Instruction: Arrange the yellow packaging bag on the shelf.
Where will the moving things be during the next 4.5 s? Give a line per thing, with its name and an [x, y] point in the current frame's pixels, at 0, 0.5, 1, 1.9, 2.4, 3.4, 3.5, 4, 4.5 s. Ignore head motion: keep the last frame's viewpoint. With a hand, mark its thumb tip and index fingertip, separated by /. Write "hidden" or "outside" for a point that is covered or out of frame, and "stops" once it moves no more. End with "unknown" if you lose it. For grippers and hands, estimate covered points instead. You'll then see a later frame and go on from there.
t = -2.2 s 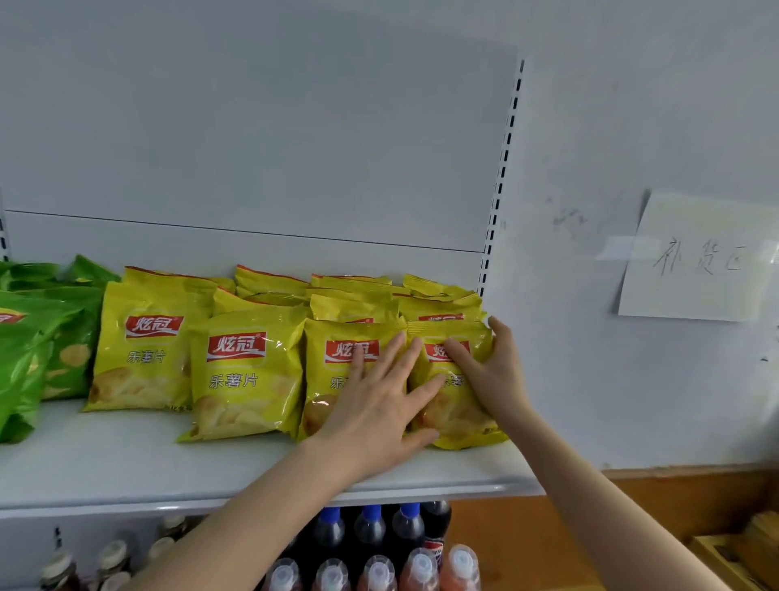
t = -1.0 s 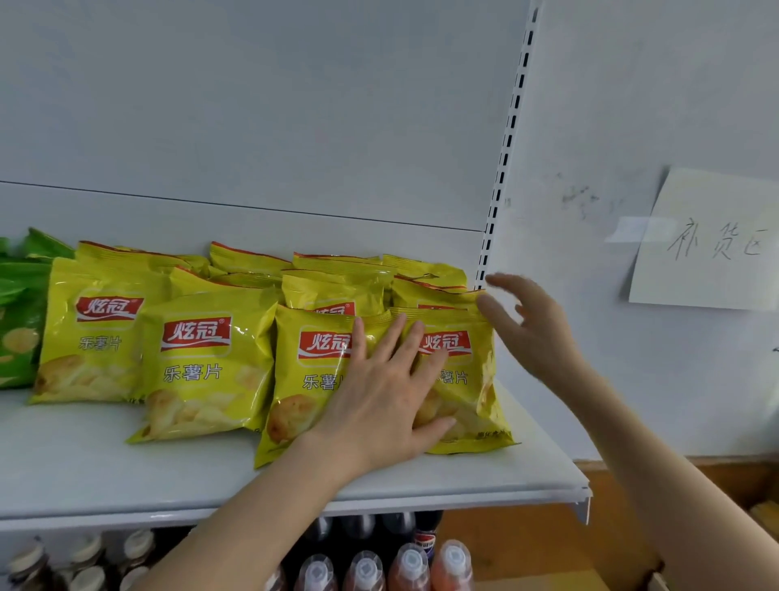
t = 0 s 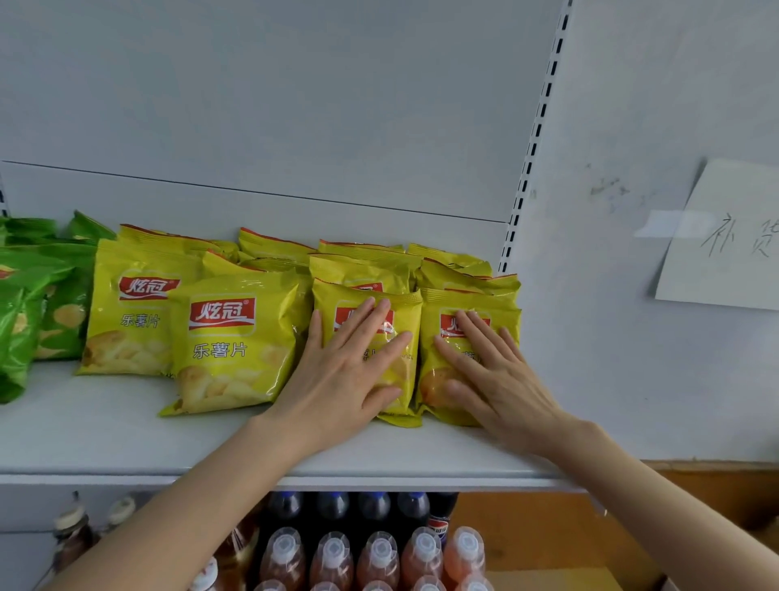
yellow chip bag: [368, 351] [367, 363] [358, 356] [352, 363] [352, 358] [352, 358] [352, 358] [354, 361] [360, 361]
yellow chip bag: [231, 345] [231, 345] [247, 340] [239, 339] [243, 335] [237, 333] [228, 334] [244, 335] [241, 327]
yellow chip bag: [139, 310] [139, 310] [139, 310] [139, 310] [164, 303] [154, 300] [144, 302] [137, 301] [137, 301]
left hand: [399, 384]/[400, 334] [379, 371]/[369, 328] [285, 373]/[284, 314] [256, 357]/[286, 314] [169, 317]/[193, 262] [194, 311]/[188, 258] [191, 311]/[176, 266] [216, 289]/[203, 267] [209, 295]/[194, 253]
right hand: [442, 373]/[433, 327] [445, 368]/[436, 331] [313, 364]/[335, 321] [265, 348]/[313, 297] [223, 373]/[234, 317] [204, 374]/[232, 317] [209, 371]/[238, 311] [259, 380]/[273, 325] [263, 384]/[273, 326]

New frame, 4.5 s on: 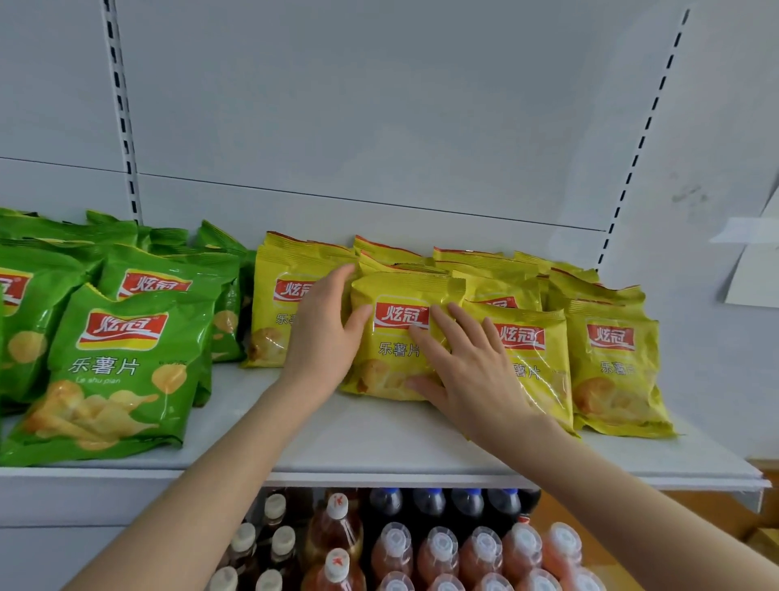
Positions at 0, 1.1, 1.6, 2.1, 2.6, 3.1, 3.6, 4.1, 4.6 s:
yellow chip bag: [616, 370] [616, 370] [622, 372] [620, 370] [586, 346] [601, 360] stops
yellow chip bag: [519, 368] [507, 355] [512, 361] [504, 355] [504, 355] [504, 355] [506, 364] [505, 364] [500, 340]
yellow chip bag: [399, 335] [398, 339] [398, 339] [384, 338] stops
left hand: [367, 305]/[349, 264] [402, 387]/[387, 302] [404, 385]/[386, 300] [420, 425]/[458, 364] [424, 414]/[457, 359] [443, 413]/[480, 352] [456, 418]/[478, 365] [473, 429]/[484, 378] [488, 375]/[534, 331]
right hand: [411, 388]/[418, 333] [478, 342]/[479, 304] [523, 401]/[529, 342] [536, 376]/[550, 322] [551, 330]/[568, 304] [582, 356]/[596, 304] [590, 346]/[590, 315] [581, 329]/[576, 323] [594, 355]/[640, 312]

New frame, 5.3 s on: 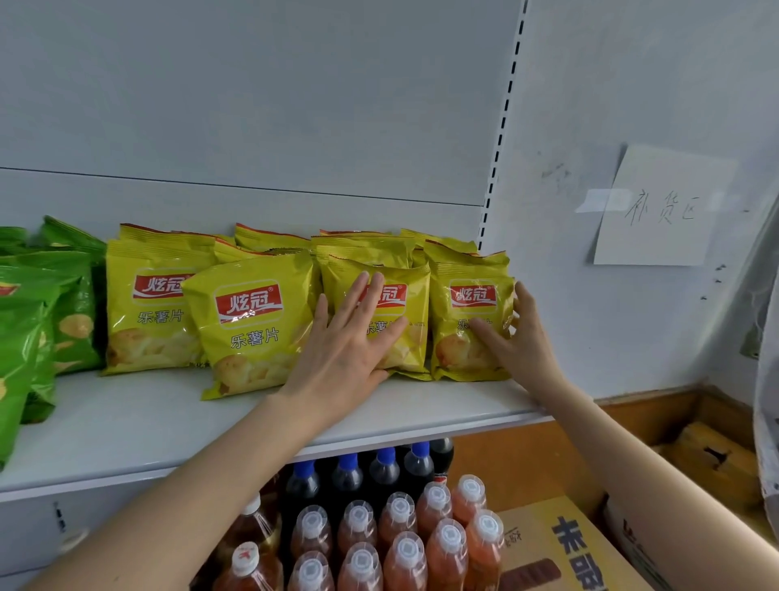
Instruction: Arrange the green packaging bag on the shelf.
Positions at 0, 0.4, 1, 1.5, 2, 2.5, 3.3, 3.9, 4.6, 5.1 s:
green chip bag: [15, 384] [15, 384] [15, 384] [15, 384] outside outside outside outside outside outside
left hand: [384, 371]/[403, 307] [402, 392]/[396, 381] [184, 402]/[186, 413] outside/[24, 438] outside outside outside outside outside outside
right hand: [468, 320]/[505, 279] [479, 297]/[479, 293] [227, 270]/[242, 269] [141, 285]/[156, 276] outside/[68, 268] outside/[51, 255] outside/[36, 265] [52, 200]/[62, 215] [38, 227]/[47, 224] outside/[1, 195]

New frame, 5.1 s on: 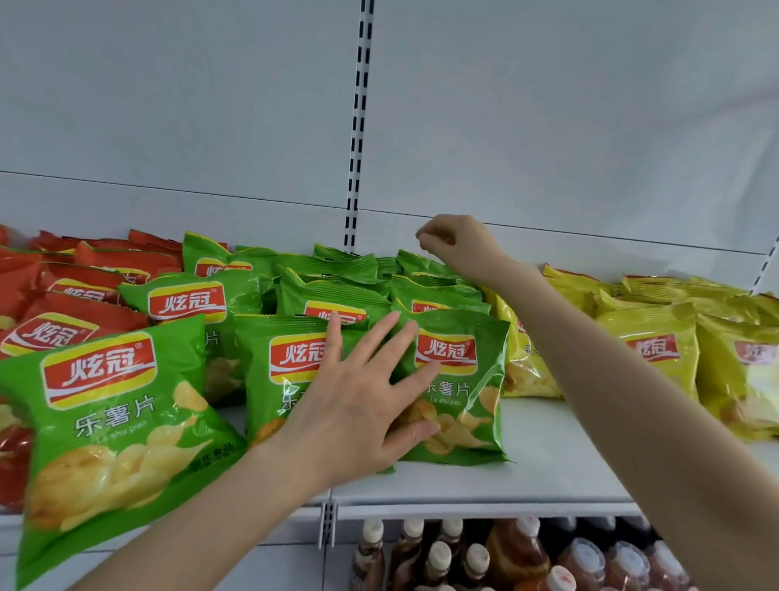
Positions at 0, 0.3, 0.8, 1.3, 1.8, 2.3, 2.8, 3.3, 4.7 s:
green chip bag: [450, 386] [457, 391] [459, 389] [462, 404] [461, 405] [472, 411] [450, 354] [460, 370] [475, 422]
green chip bag: [307, 388] [300, 387] [309, 389] [314, 389] [322, 388] [314, 385] [322, 379] [323, 384] [323, 374]
green chip bag: [114, 436] [114, 436] [89, 447] stops
left hand: [431, 418]/[423, 365] [405, 361]/[395, 353] [389, 356]/[375, 356] [358, 334]/[365, 323] [332, 427]/[315, 364] [323, 417]/[318, 347] [334, 410]/[325, 343] [343, 400]/[332, 338] [346, 413]/[338, 350]
right hand: [423, 236]/[416, 238] [441, 295]/[438, 295] [401, 395]/[422, 362] [356, 411]/[391, 352] [372, 373]/[396, 320] [415, 378]/[436, 304] [437, 340]/[466, 305] [419, 350]/[450, 314] [368, 292]/[379, 296]

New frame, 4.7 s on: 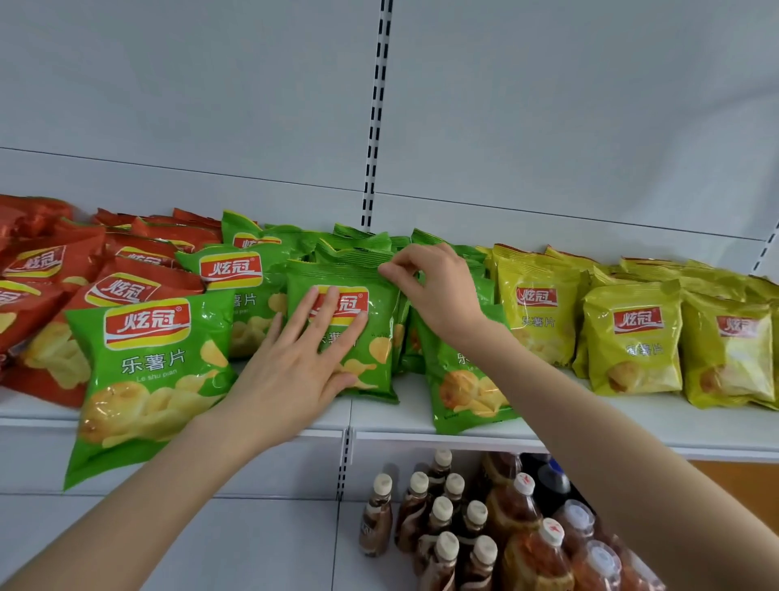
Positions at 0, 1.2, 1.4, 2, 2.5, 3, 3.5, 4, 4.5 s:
green chip bag: [471, 372] [462, 326] [465, 325] [467, 330] [467, 328] [466, 322] [469, 325] [469, 323] [476, 324]
green chip bag: [343, 329] [335, 356] stops
left hand: [363, 359]/[356, 311] [398, 427]/[411, 385] [413, 407]/[432, 377] [412, 401]/[437, 355] [404, 407]/[437, 359] [440, 358]/[476, 313] [417, 402]/[448, 363] [447, 364]/[466, 347] [438, 393]/[450, 383]
right hand: [382, 260]/[391, 266] [477, 335]/[512, 274] [480, 336]/[509, 281] [479, 342]/[515, 280] [477, 342]/[505, 287] [475, 377]/[507, 293] [479, 383]/[488, 315] [497, 282]/[507, 274] [504, 276]/[511, 255]

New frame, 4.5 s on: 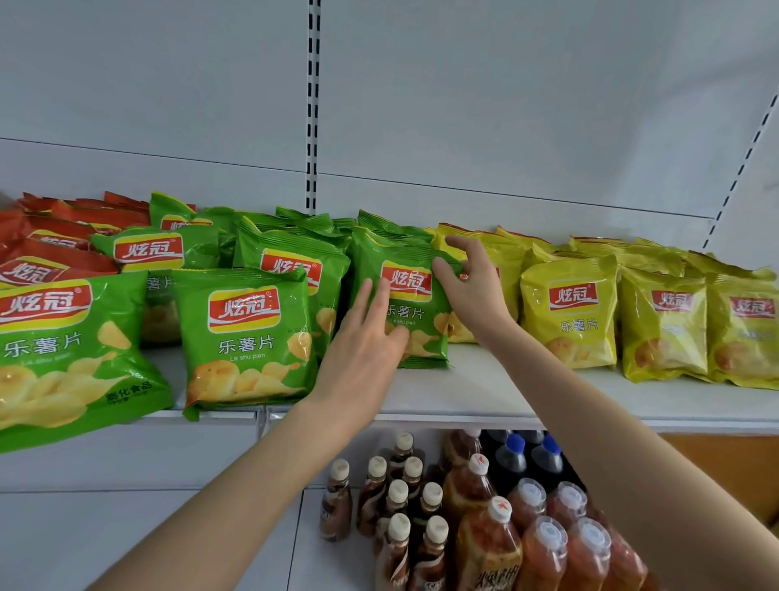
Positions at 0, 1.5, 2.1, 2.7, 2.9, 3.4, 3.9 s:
green chip bag: [246, 340] [246, 340] [246, 340] [248, 340] [252, 327] [258, 309] [254, 318]
left hand: [373, 374]/[380, 362] [419, 367]/[377, 389] [393, 375]/[366, 380] [228, 374]/[183, 331] [239, 367]/[212, 306] [253, 343]/[227, 278] [262, 357]/[223, 283]
right hand: [438, 253]/[448, 233] [432, 250]/[433, 243] [445, 263]/[458, 252] [312, 310]/[331, 292] [292, 327]/[316, 298] [303, 317]/[325, 300] [359, 297]/[389, 275]

